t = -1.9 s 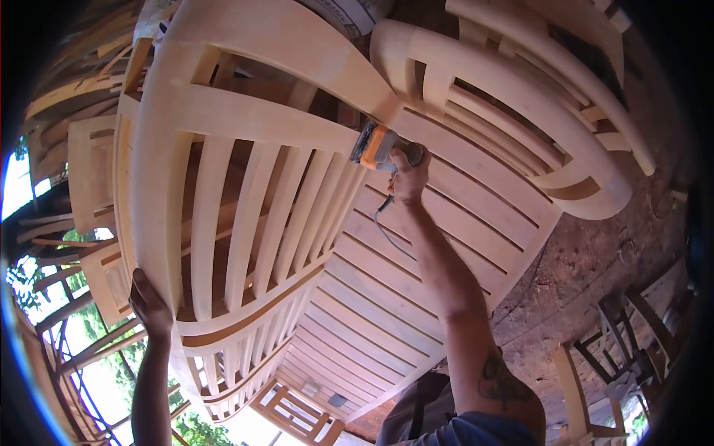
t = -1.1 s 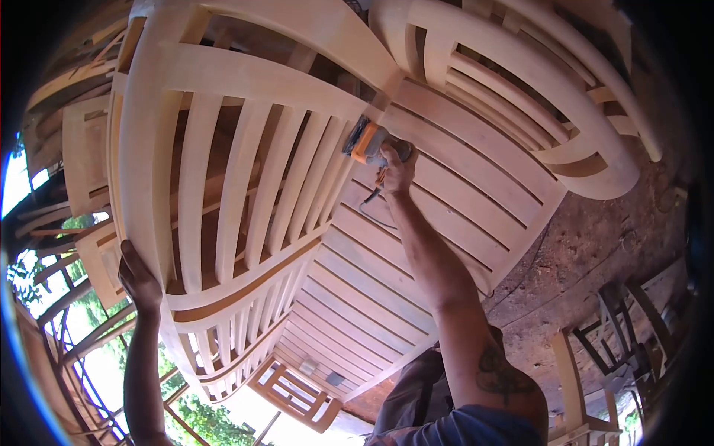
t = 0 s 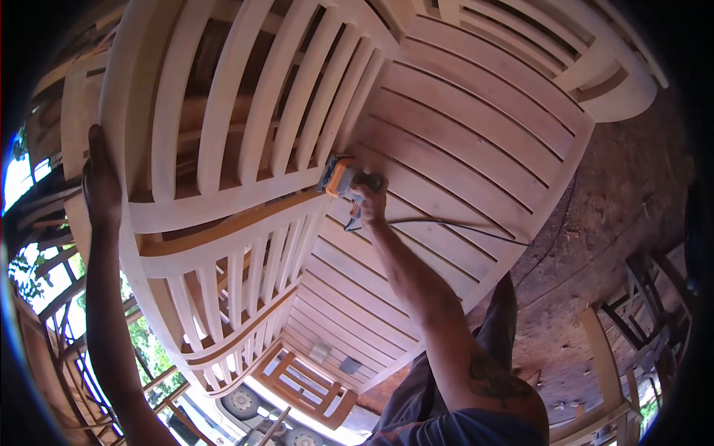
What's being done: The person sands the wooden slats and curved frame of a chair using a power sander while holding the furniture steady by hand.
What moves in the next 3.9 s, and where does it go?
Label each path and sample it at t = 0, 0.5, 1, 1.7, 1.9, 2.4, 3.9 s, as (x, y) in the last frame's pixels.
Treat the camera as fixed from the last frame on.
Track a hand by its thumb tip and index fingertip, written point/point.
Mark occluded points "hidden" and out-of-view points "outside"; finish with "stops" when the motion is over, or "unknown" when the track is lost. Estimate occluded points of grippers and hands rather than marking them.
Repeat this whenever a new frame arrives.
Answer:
orange and grey power sander: (348, 178) (300, 199) (328, 185) (317, 189) (338, 181) (320, 183) (272, 199)
right hand: (355, 185)/(372, 171) (303, 210)/(338, 189) (331, 192)/(358, 178) (324, 196)/(355, 179) (340, 185)/(358, 182) (325, 187)/(353, 175) (275, 211)/(315, 181)

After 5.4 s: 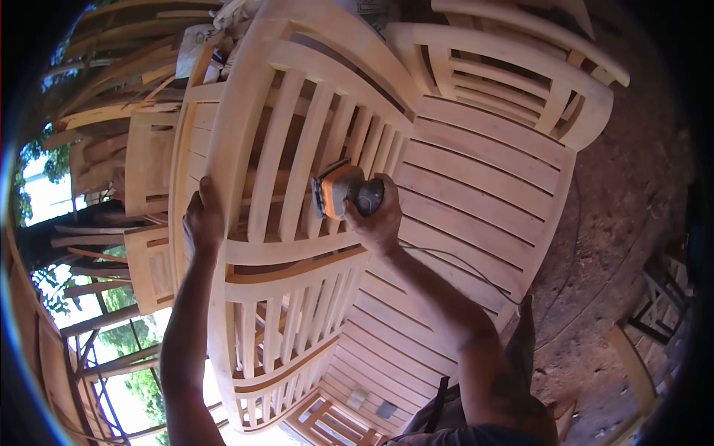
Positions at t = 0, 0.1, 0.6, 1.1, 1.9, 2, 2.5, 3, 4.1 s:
orange and grey power sander: (346, 192) (353, 166) (364, 123) (326, 251) (363, 119) (353, 163) (308, 205) (352, 70) (348, 61)
right hand: (349, 201)/(377, 175) (356, 169)/(385, 147) (367, 123)/(394, 109) (329, 260)/(357, 235) (366, 120)/(393, 107) (354, 166)/(385, 147) (315, 218)/(341, 182) (353, 65)/(387, 49) (350, 56)/(383, 35)

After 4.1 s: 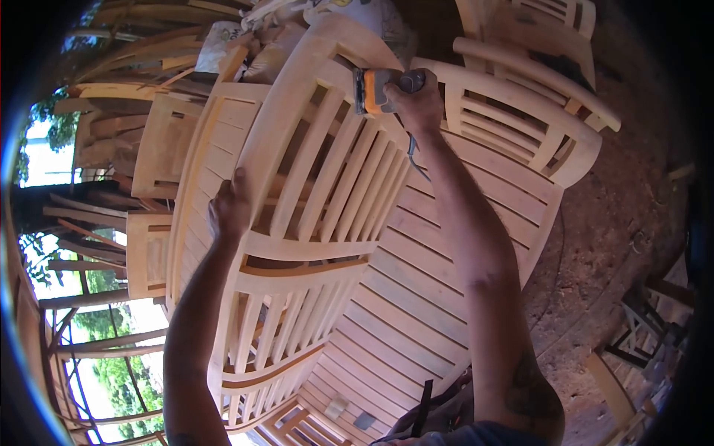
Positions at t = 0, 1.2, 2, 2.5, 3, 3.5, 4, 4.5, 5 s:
orange and grey power sander: (384, 90) (376, 105) (316, 146) (303, 164) (301, 178) (363, 141) (329, 224) (392, 117) (343, 254)
right hand: (387, 87)/(416, 73) (378, 102)/(407, 88) (322, 159)/(336, 118) (312, 178)/(324, 137) (312, 193)/(318, 154) (362, 144)/(391, 123) (334, 238)/(356, 211) (394, 115)/(418, 107) (342, 267)/(367, 247)

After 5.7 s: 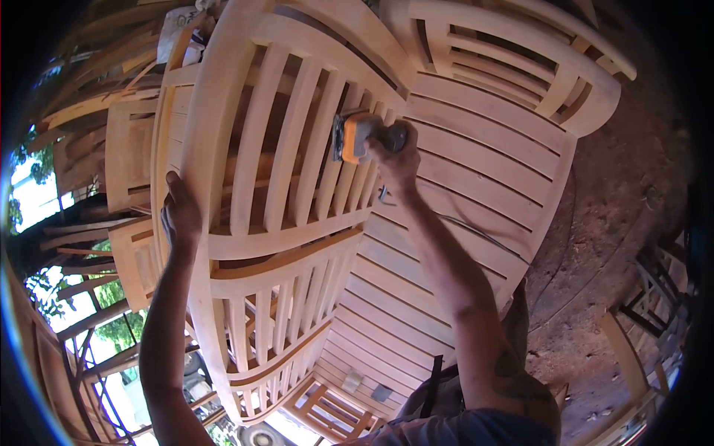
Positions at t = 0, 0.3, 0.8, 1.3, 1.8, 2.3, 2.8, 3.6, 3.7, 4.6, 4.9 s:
orange and grey power sander: (366, 137) (336, 237) (376, 95) (350, 193) (360, 149) (385, 116) (354, 230) (381, 139) (369, 176) (402, 90) (382, 170)
left hand: (171, 171)/(186, 187) (170, 171)/(183, 189) (169, 173)/(186, 183) (170, 169)/(181, 186) (167, 176)/(181, 186) (169, 174)/(182, 186) (165, 177)/(175, 187) stops
right hand: (368, 142)/(397, 125) (336, 248)/(363, 225) (381, 93)/(409, 82) (352, 199)/(381, 182) (363, 154)/(393, 135) (389, 115)/(414, 108) (356, 234)/(379, 219) (384, 140)/(408, 130) (372, 180)/(396, 166) (406, 87)/(425, 86) (382, 173)/(404, 162)

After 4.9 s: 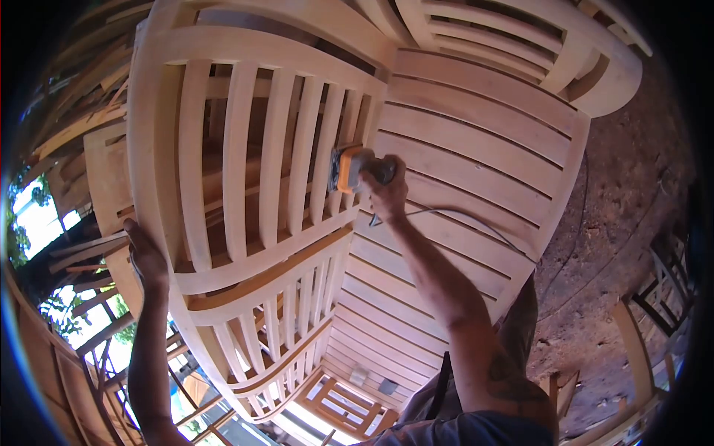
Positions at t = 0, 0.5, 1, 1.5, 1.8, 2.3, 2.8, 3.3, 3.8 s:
orange and grey power sander: (359, 169) (364, 166) (377, 110) (360, 211) (381, 123) (375, 165) (372, 172) (377, 112) (349, 220)
right hand: (359, 174)/(385, 157) (366, 169)/(391, 155) (380, 107)/(401, 100) (361, 216)/(383, 203) (386, 123)/(406, 113) (379, 165)/(398, 155) (378, 170)/(394, 163) (382, 109)/(403, 99) (353, 226)/(376, 209)

